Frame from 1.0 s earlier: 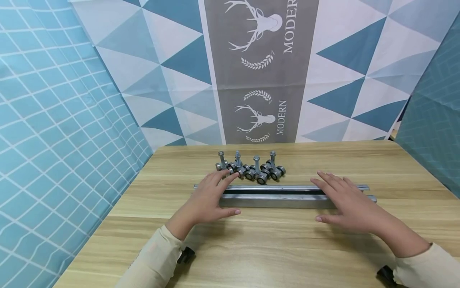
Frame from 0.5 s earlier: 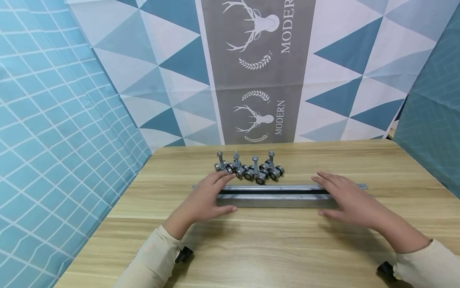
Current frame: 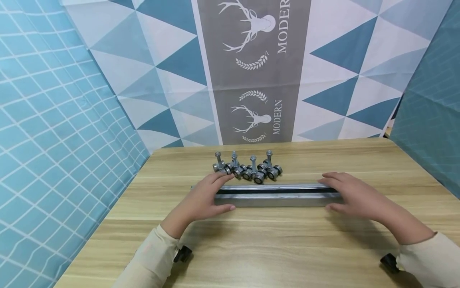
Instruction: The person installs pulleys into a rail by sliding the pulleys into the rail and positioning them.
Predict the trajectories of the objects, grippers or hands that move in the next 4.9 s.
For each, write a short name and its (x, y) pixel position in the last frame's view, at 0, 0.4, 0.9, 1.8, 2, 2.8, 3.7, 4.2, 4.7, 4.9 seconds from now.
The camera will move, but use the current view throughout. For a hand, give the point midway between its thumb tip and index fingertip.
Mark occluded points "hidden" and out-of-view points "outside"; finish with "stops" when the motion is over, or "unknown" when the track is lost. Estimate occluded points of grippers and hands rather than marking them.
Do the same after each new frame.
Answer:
left hand: (230, 192) (230, 194) (228, 189) (224, 174) (223, 174) (220, 160) (218, 157) (211, 157) (212, 159) (208, 161)
right hand: (322, 196) (328, 197) (334, 196) (338, 196) stops

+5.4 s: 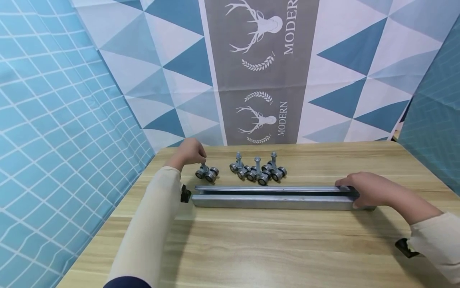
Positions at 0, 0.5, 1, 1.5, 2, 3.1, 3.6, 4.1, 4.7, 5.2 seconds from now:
metal four-wheel pulley: (206, 170) (192, 176) (181, 187) (181, 193) (185, 194) (199, 193) (205, 192) (211, 192) (219, 191) (226, 192)
left hand: (195, 161) (184, 166) (173, 176) (174, 182) (177, 183) (191, 183) (196, 182) (203, 182) (213, 185) (220, 185)

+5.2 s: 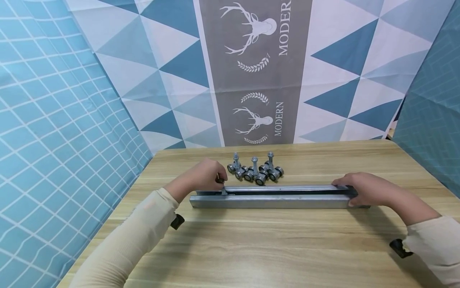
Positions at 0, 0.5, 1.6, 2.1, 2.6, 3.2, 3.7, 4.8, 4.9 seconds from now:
metal four-wheel pulley: (224, 192) (230, 191) (241, 192) (246, 192) (251, 192) (257, 192) (262, 191) (267, 192) (269, 192)
left hand: (217, 185) (224, 185) (240, 184) (244, 184) (250, 184) (256, 184) (261, 184) (266, 185) (266, 185)

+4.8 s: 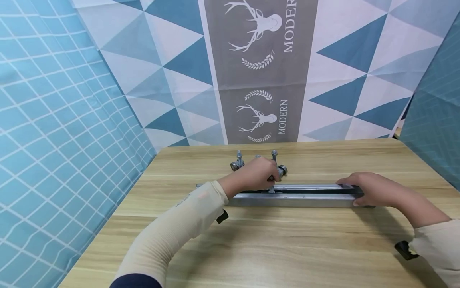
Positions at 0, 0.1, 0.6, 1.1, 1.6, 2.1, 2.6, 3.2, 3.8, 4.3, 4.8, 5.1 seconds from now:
metal four-wheel pulley: (271, 190) (273, 191) (277, 190) (283, 191) (288, 191) (295, 190) (301, 191) (309, 190) (318, 190) (325, 191) (330, 191) (332, 191)
left hand: (270, 183) (270, 183) (278, 183) (283, 183) (290, 183) (297, 183) (304, 182) (314, 182) (322, 182) (330, 183) (336, 182) (340, 182)

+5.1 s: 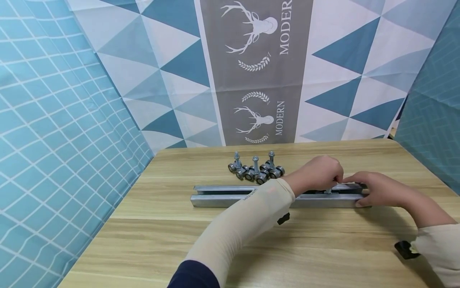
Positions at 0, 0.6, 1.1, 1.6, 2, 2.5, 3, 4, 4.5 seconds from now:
metal four-wheel pulley: (328, 191) (334, 191) (338, 191) (342, 191) (345, 191) (347, 191) (350, 186) stops
left hand: (336, 182) (343, 182) (346, 183) (349, 182) (355, 184) (358, 183) (357, 185) (319, 190) (293, 184)
right hand: (347, 196) (355, 197) (355, 197) (356, 196) (356, 196) (356, 196) (350, 194) (342, 196) (342, 196)

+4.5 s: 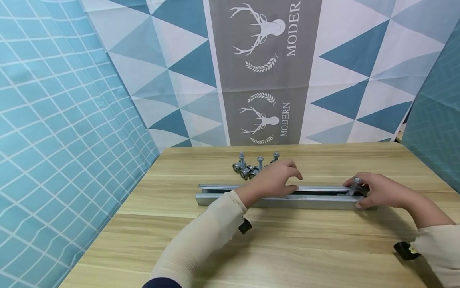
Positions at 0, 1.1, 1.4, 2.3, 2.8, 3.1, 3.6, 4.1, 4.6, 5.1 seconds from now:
metal four-wheel pulley: (259, 168) (259, 168) (259, 168) (262, 174) (261, 176) (257, 175) (246, 173) (227, 170) (202, 172) (188, 179)
left hand: (298, 185) (261, 166) (260, 162) (257, 164) (259, 167) (252, 164) (241, 161) (218, 157) (191, 159) (178, 167)

